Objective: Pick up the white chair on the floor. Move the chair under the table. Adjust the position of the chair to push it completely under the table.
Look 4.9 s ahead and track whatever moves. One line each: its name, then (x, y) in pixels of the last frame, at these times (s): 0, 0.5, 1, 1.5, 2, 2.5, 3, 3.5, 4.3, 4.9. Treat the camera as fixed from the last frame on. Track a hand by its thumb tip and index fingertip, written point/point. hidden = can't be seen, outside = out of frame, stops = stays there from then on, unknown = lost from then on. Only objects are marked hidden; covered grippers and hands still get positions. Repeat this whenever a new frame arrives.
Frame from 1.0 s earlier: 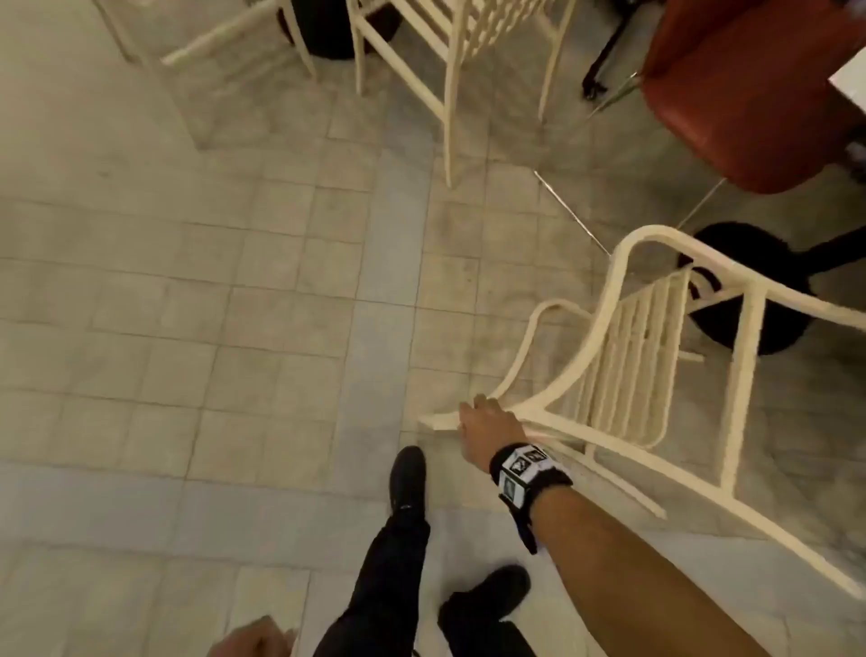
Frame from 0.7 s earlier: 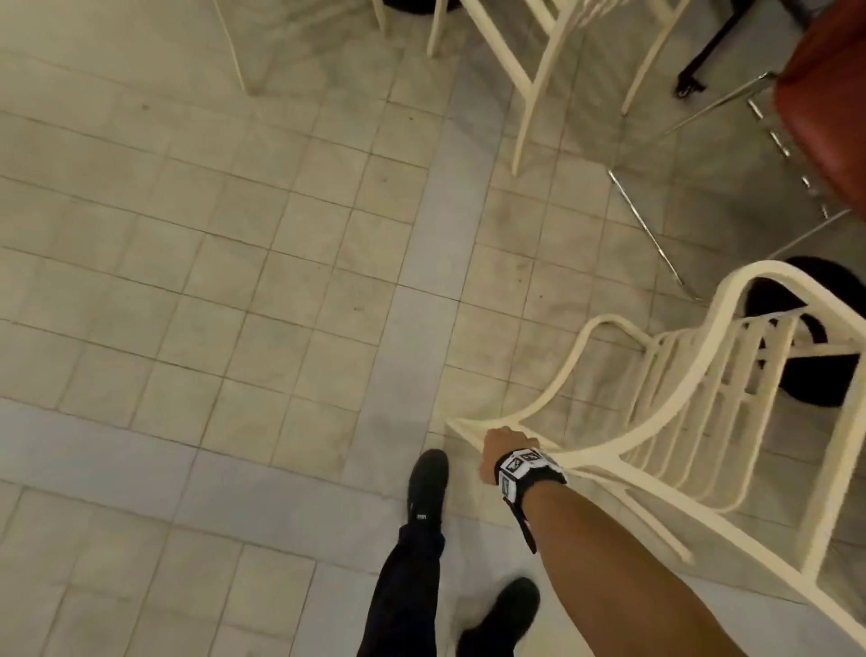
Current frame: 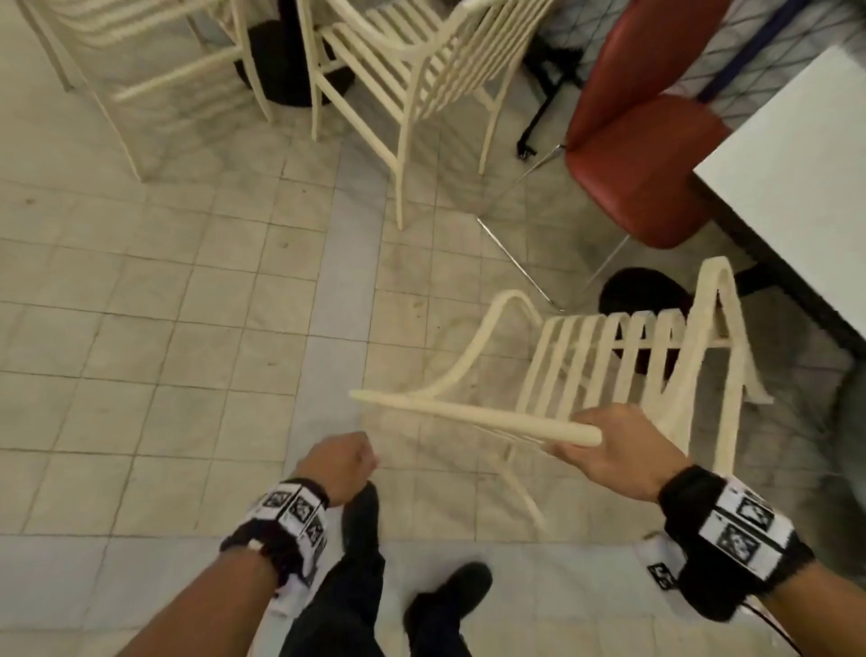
white slatted armchair: (595, 386) (777, 523) (773, 572) (797, 556) (824, 558) (790, 475) (820, 385) (829, 376) (820, 388) (830, 377)
left hand: (377, 455)/(364, 468) (583, 507)/(577, 492) (630, 559)/(614, 532) (671, 534)/(657, 509) (689, 483)/(645, 463) (649, 402)/(630, 386) (705, 320)/(686, 311) (811, 406)/(747, 378) (752, 406)/(727, 382) (754, 378)/(741, 371)
right hand: (547, 448)/(577, 462) outside outside outside outside outside outside (856, 500)/(849, 489) (847, 512)/(830, 490) outside/(849, 475)

